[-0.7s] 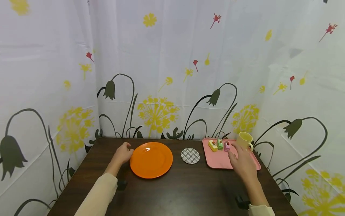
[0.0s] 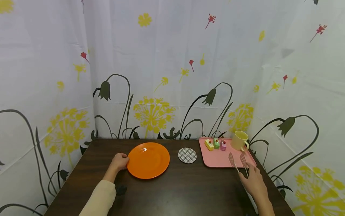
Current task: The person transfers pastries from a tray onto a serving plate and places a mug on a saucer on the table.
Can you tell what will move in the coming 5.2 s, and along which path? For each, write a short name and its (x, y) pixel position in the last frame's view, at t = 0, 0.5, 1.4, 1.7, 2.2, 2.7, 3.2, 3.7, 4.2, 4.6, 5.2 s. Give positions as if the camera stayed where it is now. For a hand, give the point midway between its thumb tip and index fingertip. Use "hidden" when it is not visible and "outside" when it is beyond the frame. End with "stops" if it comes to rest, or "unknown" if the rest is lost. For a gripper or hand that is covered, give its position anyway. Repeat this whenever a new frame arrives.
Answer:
metal serving tongs: (242, 169) (242, 169) (242, 171) (241, 171) (241, 171) (239, 168) (229, 165) (227, 167) (223, 164) (221, 163) (218, 161)
right hand: (235, 167) (236, 173) (238, 179) (238, 179) (239, 179) (238, 175) (226, 171) (223, 172) (220, 169) (218, 169) (217, 166)

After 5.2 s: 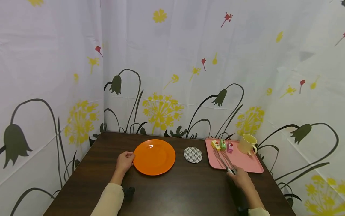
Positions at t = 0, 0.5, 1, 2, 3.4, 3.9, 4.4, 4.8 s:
metal serving tongs: (225, 163) (225, 160) (226, 161) (222, 159) (205, 155) (194, 156) (184, 157) (173, 161)
yellow cake slice: (216, 145) (216, 145) (215, 145) (212, 143) (194, 137) (183, 137) (172, 139) (161, 143)
right hand: (223, 168) (222, 166) (223, 166) (219, 163) (203, 160) (192, 160) (181, 161) (171, 166)

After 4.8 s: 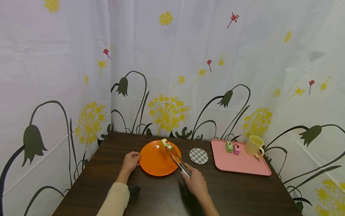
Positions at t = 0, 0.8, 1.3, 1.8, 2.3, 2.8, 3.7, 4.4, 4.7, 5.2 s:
metal serving tongs: (178, 161) (168, 167) (165, 168) (165, 169) (164, 169) (166, 168) (172, 168) (189, 168) (196, 168) (207, 168)
yellow cake slice: (166, 144) (154, 151) (151, 154) stops
right hand: (176, 166) (165, 171) (163, 172) (163, 173) (162, 173) (163, 172) (169, 171) (187, 171) (192, 172) (203, 171)

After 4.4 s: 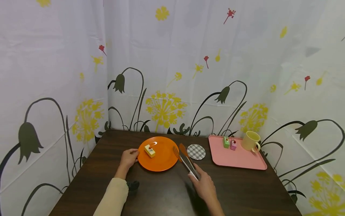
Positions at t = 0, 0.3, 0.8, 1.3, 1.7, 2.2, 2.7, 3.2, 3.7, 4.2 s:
metal serving tongs: (187, 164) (193, 164) (204, 163) (217, 164) (225, 165) (231, 164) (232, 163) (232, 160) (231, 157) (231, 157)
right hand: (184, 167) (190, 168) (200, 167) (212, 169) (221, 171) (227, 170) (227, 169) (228, 167) (228, 164) (227, 163)

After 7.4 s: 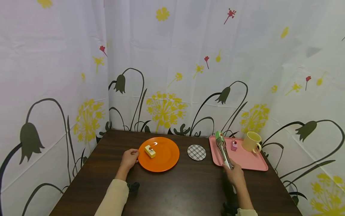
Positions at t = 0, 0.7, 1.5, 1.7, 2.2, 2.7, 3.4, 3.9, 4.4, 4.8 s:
metal serving tongs: (225, 154) (213, 151) (198, 152) (196, 152) (188, 155) (180, 158) (174, 160) (172, 162) stops
green cake slice: (219, 136) (206, 132) (190, 133) (188, 133) (179, 136) (170, 141) (161, 145) (158, 148) stops
right hand: (219, 160) (208, 157) (195, 159) (193, 159) (185, 160) (177, 164) (172, 166) (170, 168) stops

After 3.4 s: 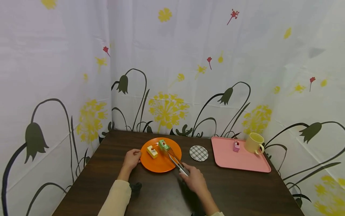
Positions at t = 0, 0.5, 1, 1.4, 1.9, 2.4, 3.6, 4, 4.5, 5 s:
metal serving tongs: (176, 161) (174, 163) (173, 162) (173, 163) (172, 164) (174, 166) (197, 165) (204, 165) (221, 164) (232, 166)
right hand: (174, 166) (172, 168) (172, 169) (172, 169) (172, 170) (174, 173) (195, 171) (202, 171) (218, 171) (227, 173)

